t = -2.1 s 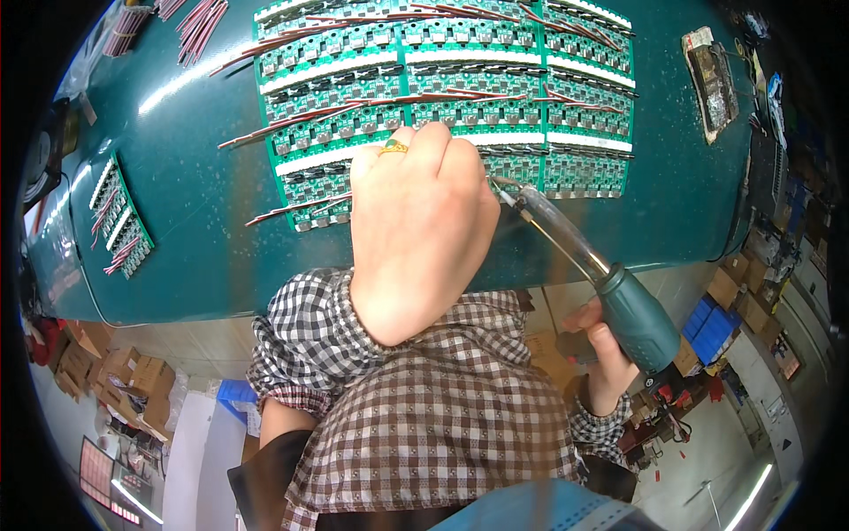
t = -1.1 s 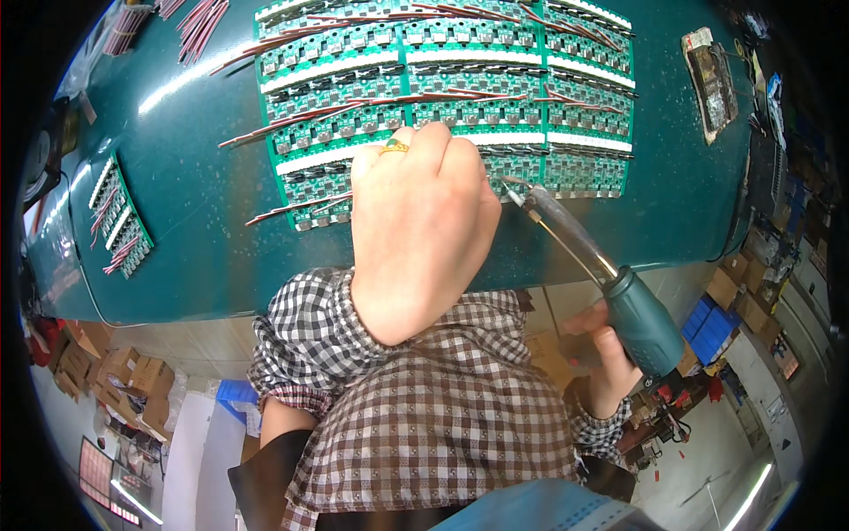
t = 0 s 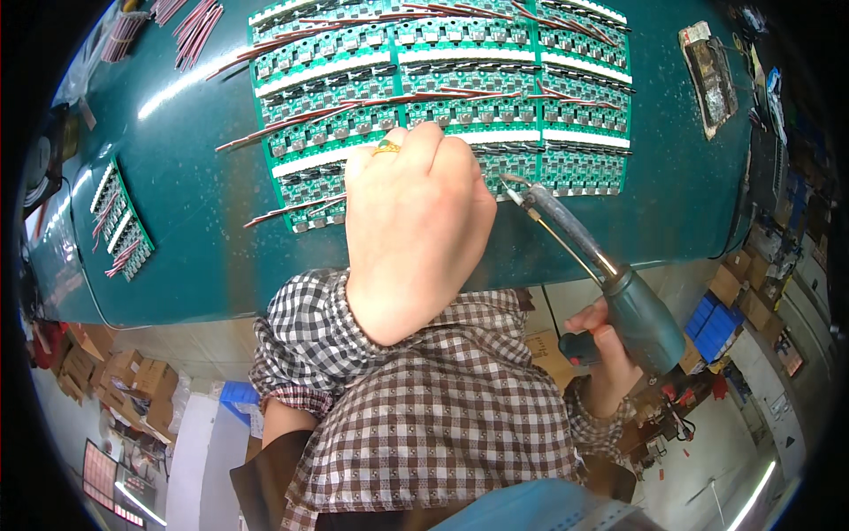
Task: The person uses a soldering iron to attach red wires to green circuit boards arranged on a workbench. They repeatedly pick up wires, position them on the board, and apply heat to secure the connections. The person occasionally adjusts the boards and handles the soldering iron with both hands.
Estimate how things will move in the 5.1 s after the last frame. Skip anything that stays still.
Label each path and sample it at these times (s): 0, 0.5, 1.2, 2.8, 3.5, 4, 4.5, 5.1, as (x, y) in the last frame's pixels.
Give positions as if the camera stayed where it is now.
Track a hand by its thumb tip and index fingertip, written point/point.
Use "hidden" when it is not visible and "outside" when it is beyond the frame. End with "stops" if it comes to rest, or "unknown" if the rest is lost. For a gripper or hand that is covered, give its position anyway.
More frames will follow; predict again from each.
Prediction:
teal soldering gun: (631, 296) (627, 294) (629, 295) (617, 297) (654, 286) (710, 228) stops
right hand: (595, 334)/(599, 300) (589, 333)/(596, 297) (599, 326)/(592, 301) (574, 332)/(580, 311) (641, 316)/(623, 286) (714, 243)/(687, 221) (710, 239)/(684, 212) (715, 238)/(691, 213)

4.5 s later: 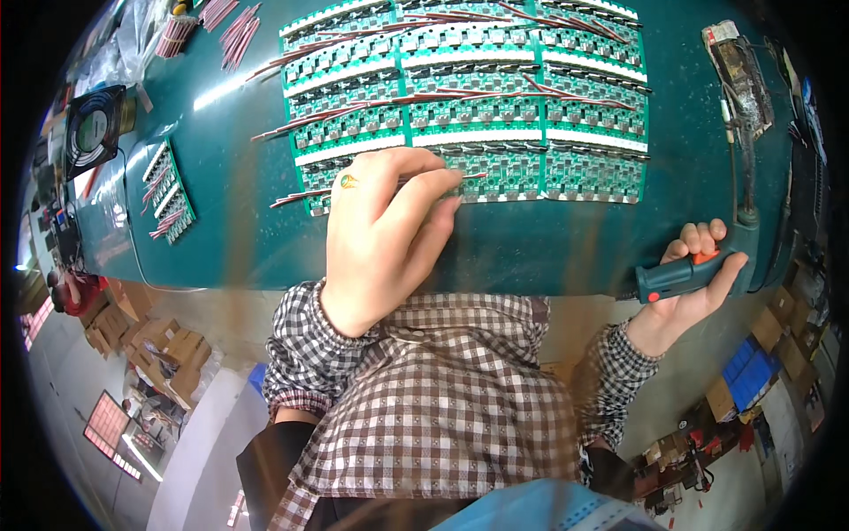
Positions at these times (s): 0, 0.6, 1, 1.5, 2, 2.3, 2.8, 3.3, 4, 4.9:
teal soldering gun: (743, 239) (748, 244) (754, 250) (706, 307) (661, 315) (650, 308) (707, 250) (715, 261) (720, 299) (750, 206)
short red wire: (458, 178) (475, 181) (475, 181) hidden hidden hidden hidden hidden hidden hidden
short red wire: hidden hidden hidden hidden hidden hidden hidden outside (448, 134) hidden
left hand: (438, 203)/(453, 175) (477, 243)/(504, 192) (487, 250)/(508, 200) (499, 229)/(502, 173) (511, 171)/(528, 167) (509, 167)/(528, 162) outside outside (431, 141)/(422, 137) (475, 151)/(471, 138)
right hand: (744, 263)/(718, 231) (750, 261)/(726, 233) (757, 265)/(733, 238) (692, 351)/(662, 296) (629, 354)/(614, 304) (622, 345)/(598, 299) (701, 282)/(667, 253) (710, 287)/(679, 261) (707, 334)/(679, 292) (754, 220)/(737, 193)

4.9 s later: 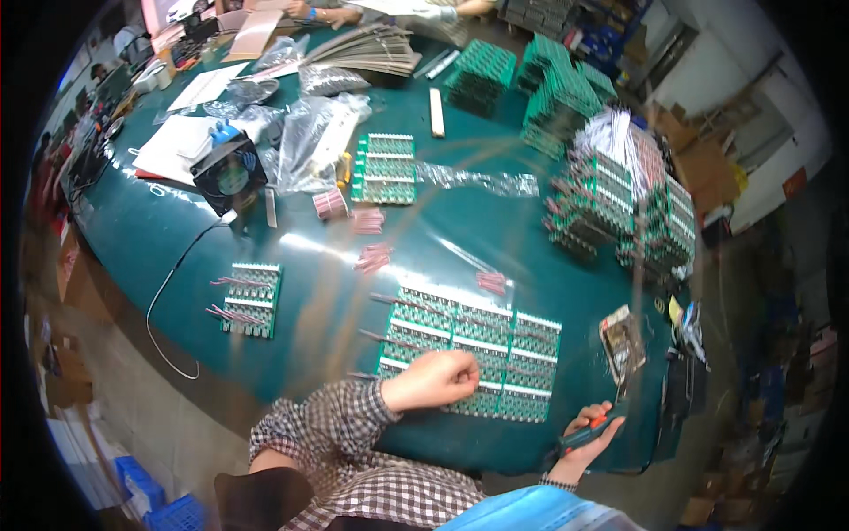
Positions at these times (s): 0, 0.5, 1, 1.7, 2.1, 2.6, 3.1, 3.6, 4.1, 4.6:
teal soldering gun: (618, 412) (618, 414) (623, 413) (624, 420) (626, 420) (623, 422) (622, 422) (617, 428) (625, 424) (597, 445)
left hand: (472, 386)/(470, 380) (478, 386)/(475, 382) (480, 386)/(477, 383) (484, 393)/(480, 390) (486, 398)/(483, 395) (488, 411)/(485, 405) (480, 411)/(480, 406) (475, 401)/(473, 397) (475, 386)/(474, 382) (521, 399)/(526, 390)
right hand: (622, 418)/(608, 408) (624, 418)/(609, 409) (628, 420)/(614, 409) (631, 426)/(616, 416) (632, 423)/(619, 415) (631, 422)/(616, 415) (631, 424)/(617, 416) (627, 428)/(614, 421) (628, 435)/(612, 420) (592, 466)/(569, 447)

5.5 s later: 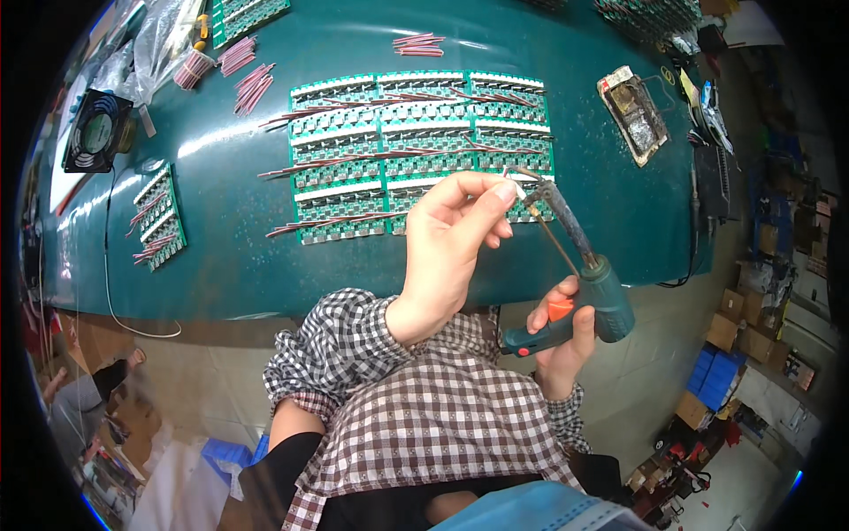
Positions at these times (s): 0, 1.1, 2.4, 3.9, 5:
teal soldering gun: (601, 283) (621, 279) (601, 284) (589, 273) (584, 273)
short red wire: (501, 186) (422, 211) (437, 211) (440, 212) (443, 207)
left hand: (504, 191)/(509, 189) (423, 211)/(419, 207) (437, 209)/(436, 206) stops
right hand: (590, 311)/(562, 282) (610, 308)/(594, 275) (586, 310)/(577, 287) (573, 302)/(567, 280) (564, 302)/(565, 281)

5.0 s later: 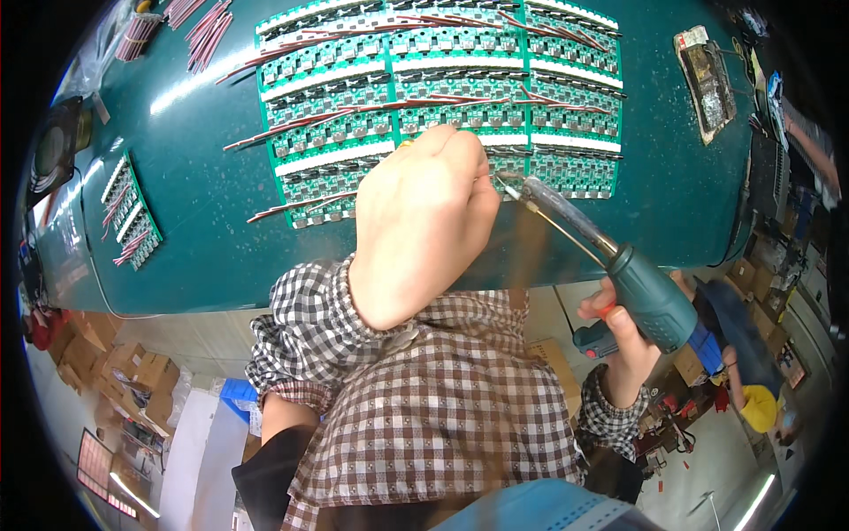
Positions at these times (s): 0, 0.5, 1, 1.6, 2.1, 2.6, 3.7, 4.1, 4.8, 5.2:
right hand: (612, 310)/(613, 274) (608, 309)/(610, 275) (611, 314)/(615, 276) (609, 316)/(612, 277) (609, 317)/(610, 280) (607, 315)/(608, 276) (600, 313)/(603, 284) (602, 315)/(602, 280) (605, 318)/(606, 284) (603, 321)/(601, 286)

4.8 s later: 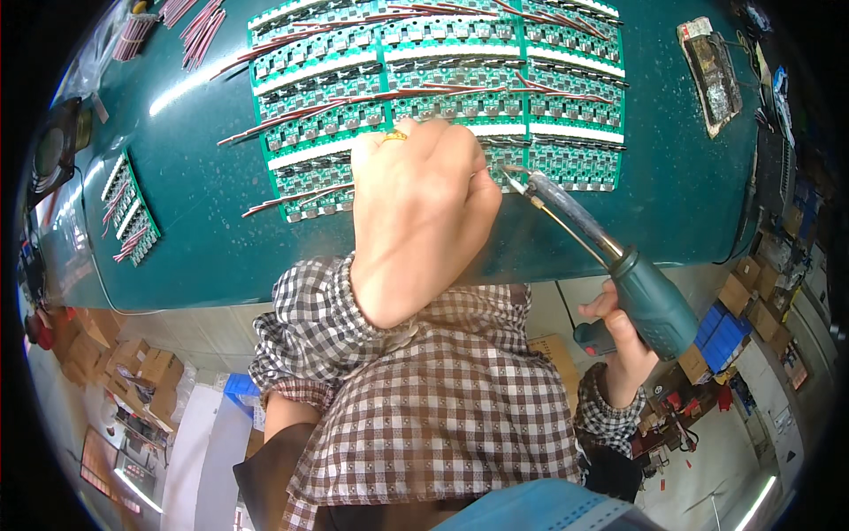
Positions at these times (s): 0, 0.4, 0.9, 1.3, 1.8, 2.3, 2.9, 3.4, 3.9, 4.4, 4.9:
teal soldering gun: (639, 277) (635, 280) (634, 280) (631, 278) (632, 279) (632, 280) (631, 279) (638, 283) (680, 259) (702, 227) (703, 227)
short red wire: (479, 171) (475, 175) (476, 175) (477, 175) (477, 175) (475, 176) (476, 175) (476, 177) (467, 181) (463, 180) (470, 182)
left hand: (468, 172)/(470, 172) (465, 172)/(468, 174) (466, 172)/(468, 173) (465, 173)/(468, 173) (464, 173)/(469, 173) (464, 173)/(467, 175) (465, 173)/(468, 175) (466, 173)/(469, 175) (465, 175)/(468, 178) (446, 194)/(448, 183) (417, 112)/(417, 81)
right hand: (607, 315)/(609, 280) (606, 318)/(604, 282) (601, 319)/(604, 280) (598, 317)/(601, 281) (599, 317)/(602, 283) (599, 318)/(603, 279) (598, 315)/(602, 278) (608, 317)/(609, 280) (678, 289)/(647, 257) (708, 250)/(675, 222) (705, 252)/(677, 223)

